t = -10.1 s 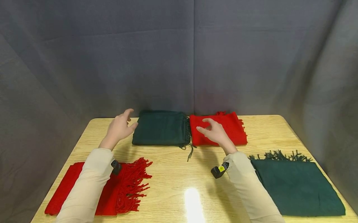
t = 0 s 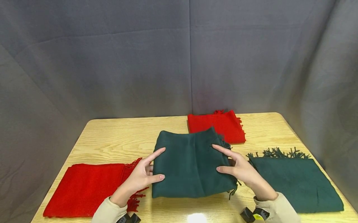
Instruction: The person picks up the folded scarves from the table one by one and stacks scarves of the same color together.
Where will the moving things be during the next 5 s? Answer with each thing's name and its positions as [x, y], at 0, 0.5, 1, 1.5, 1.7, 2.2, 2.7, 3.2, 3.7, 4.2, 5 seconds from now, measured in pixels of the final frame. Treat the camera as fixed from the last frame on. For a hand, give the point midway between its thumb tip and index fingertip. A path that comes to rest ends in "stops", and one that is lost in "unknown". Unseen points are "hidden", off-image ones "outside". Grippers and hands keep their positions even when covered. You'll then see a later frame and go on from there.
dark green folded scarf: [193, 165] [193, 173] [194, 180] stops
left hand: [167, 160] [170, 167] [172, 173] [171, 175] [170, 176] [166, 177] [166, 176] [179, 170] [192, 165] [212, 165] [242, 168]
right hand: [212, 154] [212, 162] [213, 169] [213, 172] [214, 172] [218, 174] [230, 171] [246, 167] [263, 165] [272, 162] [288, 160]

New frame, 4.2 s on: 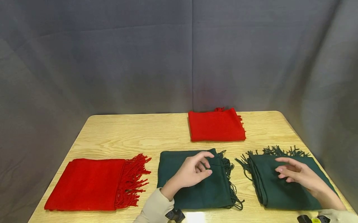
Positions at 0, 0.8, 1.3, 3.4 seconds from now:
left hand: [212, 161] [241, 165] [247, 165] [265, 174]
right hand: [272, 160] [288, 158] [300, 158] [296, 168]

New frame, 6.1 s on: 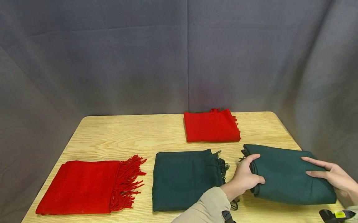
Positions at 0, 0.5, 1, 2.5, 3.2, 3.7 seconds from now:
dark green folded scarf: [289, 174] [287, 173] [284, 170] [266, 163] [256, 162] [245, 161]
left hand: [259, 165] [258, 163] [254, 161] [233, 154] [221, 151] [209, 150]
right hand: [293, 160] [295, 158] [292, 156] [283, 150] [279, 149] [269, 148]

